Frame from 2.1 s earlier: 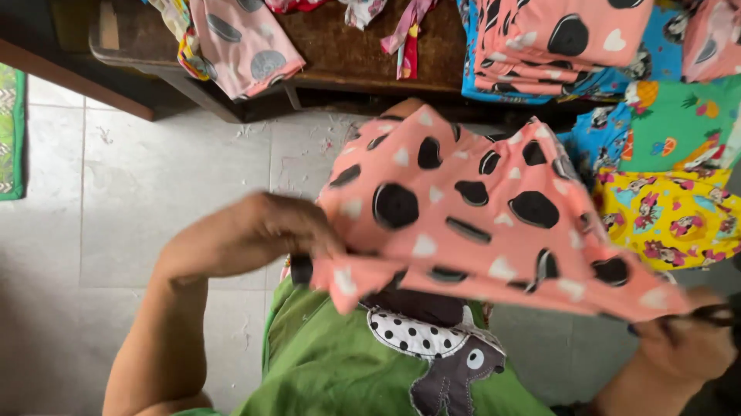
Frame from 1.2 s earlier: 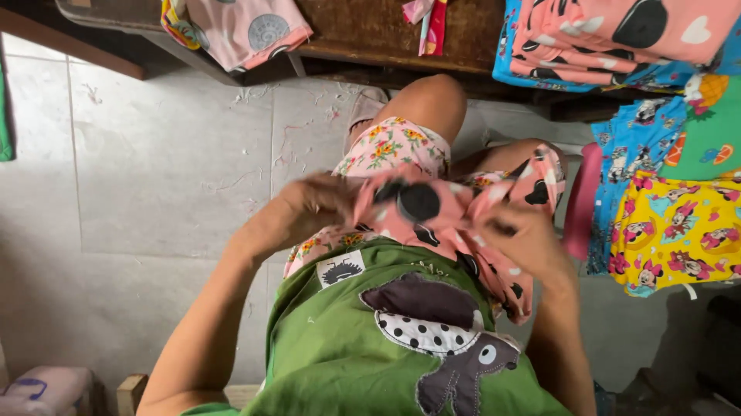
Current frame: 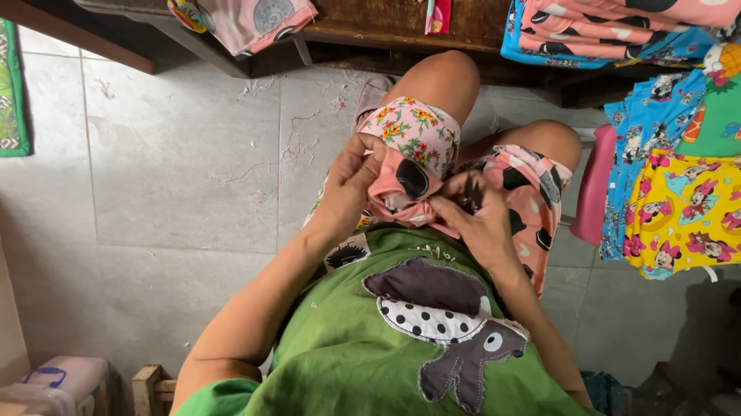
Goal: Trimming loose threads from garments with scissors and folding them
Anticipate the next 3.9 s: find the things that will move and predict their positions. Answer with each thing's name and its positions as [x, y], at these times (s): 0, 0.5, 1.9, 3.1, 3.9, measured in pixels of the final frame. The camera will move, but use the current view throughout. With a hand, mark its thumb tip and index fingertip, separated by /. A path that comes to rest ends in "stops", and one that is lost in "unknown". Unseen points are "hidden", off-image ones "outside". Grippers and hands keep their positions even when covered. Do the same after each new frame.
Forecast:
blue-handled scissors: [469, 194] [494, 168] [462, 210] [451, 208] [452, 208]
left hand: [374, 149]/[381, 152] [383, 133]/[387, 136] [399, 186]/[404, 182] [400, 189]/[405, 188] [415, 201]/[422, 194]
right hand: [440, 196]/[448, 188] [454, 172]/[453, 167] [455, 171]/[440, 178] [425, 205]/[433, 202] [428, 207]/[435, 202]

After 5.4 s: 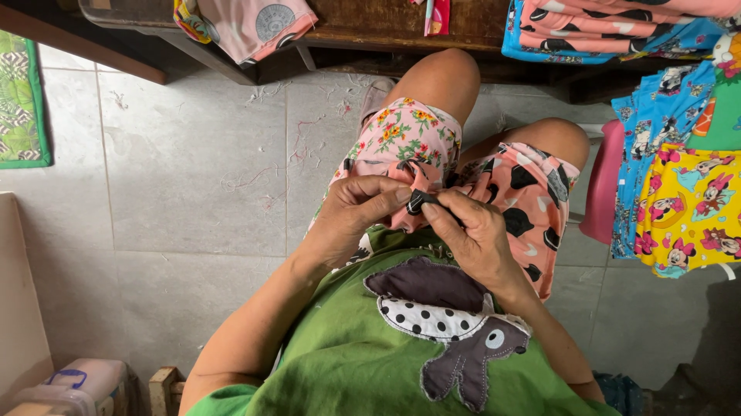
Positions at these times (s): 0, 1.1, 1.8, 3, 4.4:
pink cookie-print shirt: [486, 194] [494, 200] [497, 202] [495, 210] [655, 291]
blue-handled scissors: [442, 203] [464, 213] [482, 191] outside outside
left hand: [414, 194]/[420, 191] [426, 188]/[431, 178] [410, 182]/[421, 174] [368, 199]/[372, 197] unknown
right hand: [427, 210]/[430, 203] [426, 209]/[450, 193] [459, 191]/[457, 189] [555, 169]/[566, 169] outside

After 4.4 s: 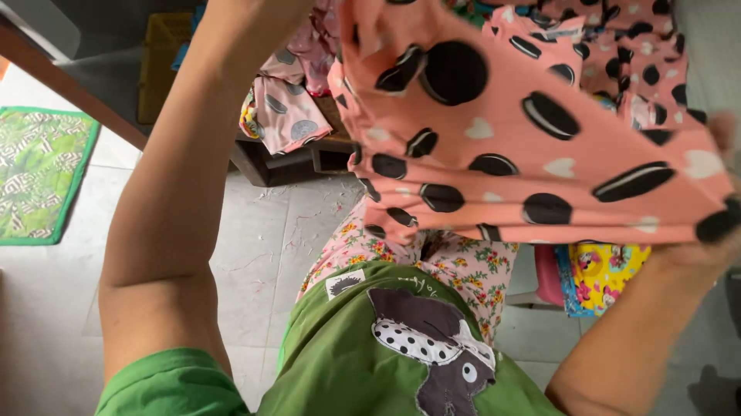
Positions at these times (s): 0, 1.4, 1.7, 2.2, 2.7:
pink cookie-print shirt: [498, 144] [422, 235] [457, 223] [496, 203] [432, 220]
left hand: outside [343, 241]/[337, 252] [348, 181]/[346, 181] [375, 93]/[377, 91] [339, 236]/[349, 231]
right hand: [720, 165]/[708, 119] [504, 305]/[501, 312] [625, 259]/[626, 269] [681, 223]/[677, 210] [549, 329]/[548, 314]

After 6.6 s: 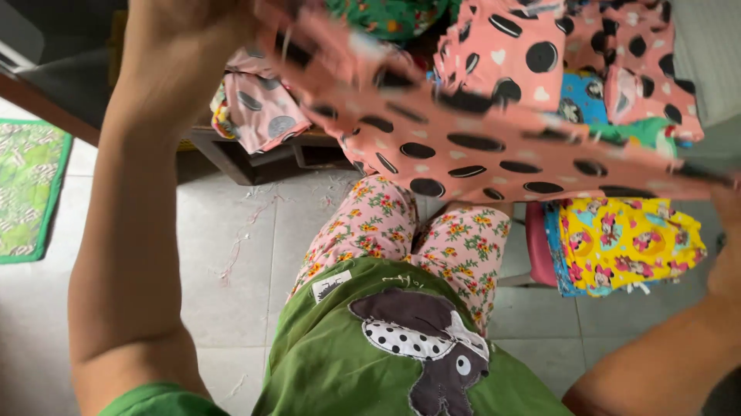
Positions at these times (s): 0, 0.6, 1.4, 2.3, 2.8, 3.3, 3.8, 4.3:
pink cookie-print shirt: [463, 139] [476, 175] [428, 226] [451, 230] stops
pink cookie-print shorts: hidden hidden hidden outside outside outside [562, 101] [485, 168]
left hand: [271, 54]/[298, 44] [341, 104]/[360, 93] [425, 208]/[422, 200] unknown
right hand: [696, 192]/[711, 180] [686, 240]/[700, 238] [489, 232]/[496, 213] outside outside outside [612, 130]/[581, 120] [513, 216]/[522, 207]

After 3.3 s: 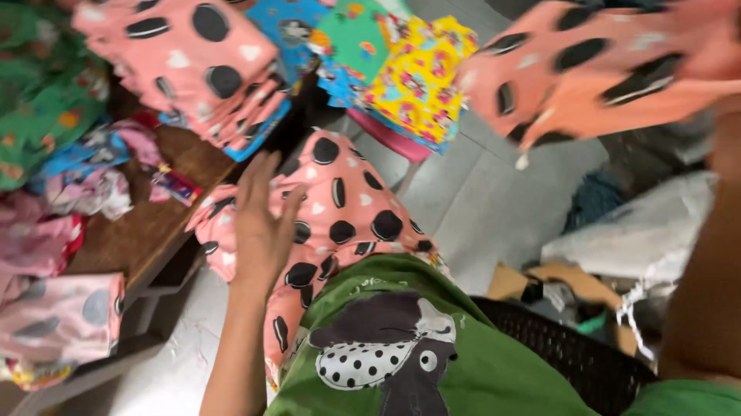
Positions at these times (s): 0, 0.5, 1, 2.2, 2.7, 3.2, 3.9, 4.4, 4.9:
pink cookie-print shirt: [324, 220] [324, 220] [324, 220] [324, 220] [307, 227] [307, 226] [310, 227] [310, 232] [319, 236]
pink cookie-print shorts: [591, 75] [213, 139] [272, 184] [289, 211] [292, 213] [292, 213] [284, 206] [268, 207] [268, 207]
left hand: [302, 189]/[276, 156] [270, 169]/[267, 162] [247, 208]/[250, 210] [273, 256]/[263, 246] [275, 300]/[274, 295] [280, 327]/[265, 317] [257, 282]/[256, 262] [277, 317]/[268, 307] [217, 272]/[217, 266]
right hand: [683, 42]/[707, 57] [294, 90]/[274, 92] [344, 171]/[342, 155] [335, 192]/[343, 177] [399, 239]/[394, 244] [411, 232]/[404, 237] [361, 202]/[350, 201] [402, 240]/[386, 236] [394, 186]/[386, 180]

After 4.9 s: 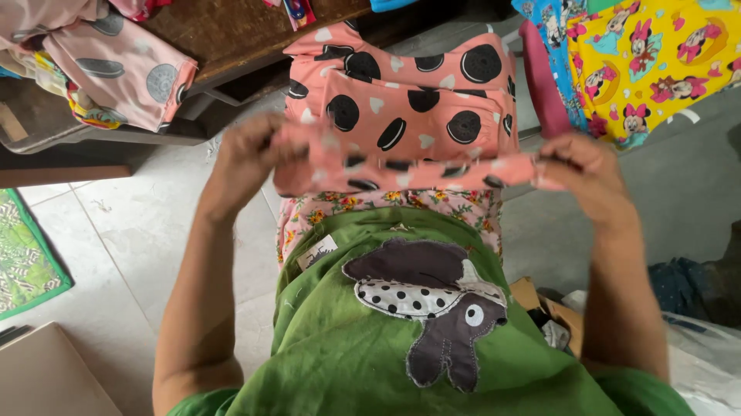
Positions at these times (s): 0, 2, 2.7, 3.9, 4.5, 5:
pink cookie-print shirt: [399, 150] [338, 171] [356, 153] [327, 161] [259, 152] [293, 142]
left hand: [295, 143]/[298, 135] [233, 142]/[239, 142] [346, 133]/[345, 114] [408, 151]/[389, 109] [254, 122]/[256, 105] [249, 153]/[215, 117]
right hand: [538, 173]/[534, 159] [457, 81]/[453, 88] [492, 129]/[497, 124] [480, 123]/[490, 113] [344, 106]/[342, 90] [331, 125]/[344, 120]

